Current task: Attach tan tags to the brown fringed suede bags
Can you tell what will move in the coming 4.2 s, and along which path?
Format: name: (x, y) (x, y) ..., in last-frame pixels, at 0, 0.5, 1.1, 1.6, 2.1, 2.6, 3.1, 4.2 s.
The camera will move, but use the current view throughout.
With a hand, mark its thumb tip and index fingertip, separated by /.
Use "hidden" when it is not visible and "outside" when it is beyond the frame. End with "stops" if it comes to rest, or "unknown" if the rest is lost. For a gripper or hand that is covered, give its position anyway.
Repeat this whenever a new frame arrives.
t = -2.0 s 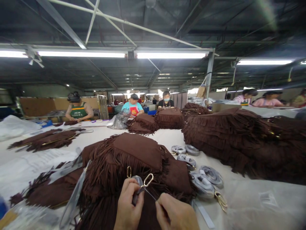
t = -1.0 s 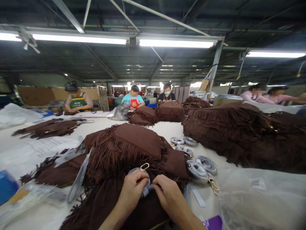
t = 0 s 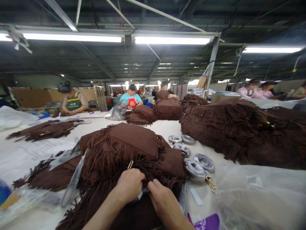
brown fringed suede bag: (125, 210) (125, 210) (123, 219) (123, 212) (119, 210) (122, 205) (120, 207) (117, 208)
coiled wrapped strap with gold clasps: (134, 185) (137, 191) (141, 209) outside hidden hidden hidden hidden
left hand: (138, 180)/(143, 184) (146, 171)/(146, 179) (126, 221)/(131, 201) (106, 199)/(108, 203) outside (140, 203)/(148, 203) (145, 203)/(149, 201) (145, 203)/(155, 198)
right hand: (155, 191)/(148, 194) (152, 180)/(149, 179) (148, 180)/(147, 186) outside outside (163, 229)/outside (164, 223)/(163, 224) (164, 209)/(160, 215)

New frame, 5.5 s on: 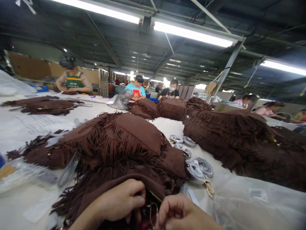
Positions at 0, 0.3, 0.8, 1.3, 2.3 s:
left hand: (143, 207)/(144, 205) (150, 191)/(146, 192) (155, 199)/(157, 196) (155, 203)/(155, 206) (158, 184)/(150, 186)
right hand: outside/(161, 226) (165, 217)/(157, 208) (164, 192)/(164, 192) (160, 189)/(155, 187) (162, 190)/(159, 198)

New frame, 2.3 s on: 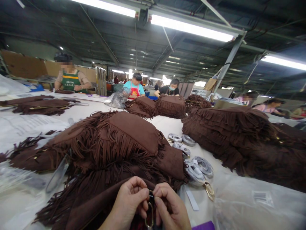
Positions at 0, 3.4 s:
brown fringed suede bag: (105, 204) (113, 207)
left hand: (153, 189)/(145, 191) outside

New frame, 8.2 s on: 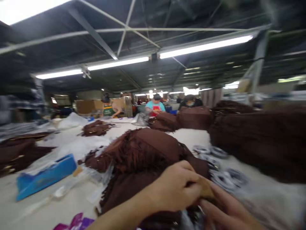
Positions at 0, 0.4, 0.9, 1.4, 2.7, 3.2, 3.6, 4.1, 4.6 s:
brown fringed suede bag: (139, 192) (139, 192) (139, 192) (139, 192) (138, 194) (132, 195) (131, 193) (130, 195) (130, 197)
tan tag with string: (206, 188) (210, 175) (235, 196) (231, 213) outside (177, 216) (172, 205) (168, 195) (166, 196)
left hand: (199, 187)/(196, 198) (197, 203)/(198, 210) (185, 214)/(185, 219) (173, 212)/(172, 219) (161, 209)/(173, 207) (154, 195)/(163, 199) (154, 193)/(160, 193) (158, 196)/(162, 197) (159, 195)/(162, 196)
right hand: (195, 202)/(189, 199) (203, 182)/(198, 187) (222, 201)/(214, 203) (220, 211)/(218, 207) outside (167, 222)/(161, 221) (166, 215)/(158, 209) (175, 196)/(174, 202) (168, 198)/(169, 201)

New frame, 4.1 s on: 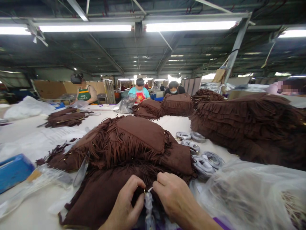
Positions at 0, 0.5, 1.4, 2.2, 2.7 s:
brown fringed suede bag: (106, 198) (107, 200) (111, 192) stops
tan tag with string: (152, 189) (149, 191) (147, 181) (152, 177) (148, 177)
left hand: (141, 194)/(145, 195) (142, 194)/(146, 194) (139, 172)/(141, 180) (149, 177)/(145, 187) (145, 172)/(141, 179)
right hand: (158, 188)/(158, 196) (151, 192)/(152, 196) (151, 182)/(144, 184) (152, 177)/(150, 176) (162, 202)/(159, 192)

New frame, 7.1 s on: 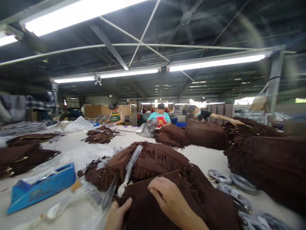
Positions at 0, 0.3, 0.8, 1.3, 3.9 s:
brown fringed suede bag: (155, 204) (155, 201) (158, 199) (160, 200) hidden
right hand: (153, 188)/(151, 195) (139, 179)/(137, 188) (183, 166)/(183, 152) (174, 168)/(173, 176) outside

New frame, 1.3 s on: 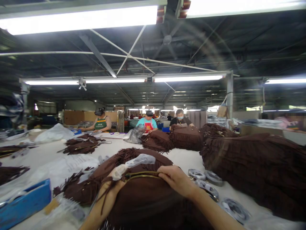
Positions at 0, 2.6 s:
right hand: (158, 170)/(157, 177) outside

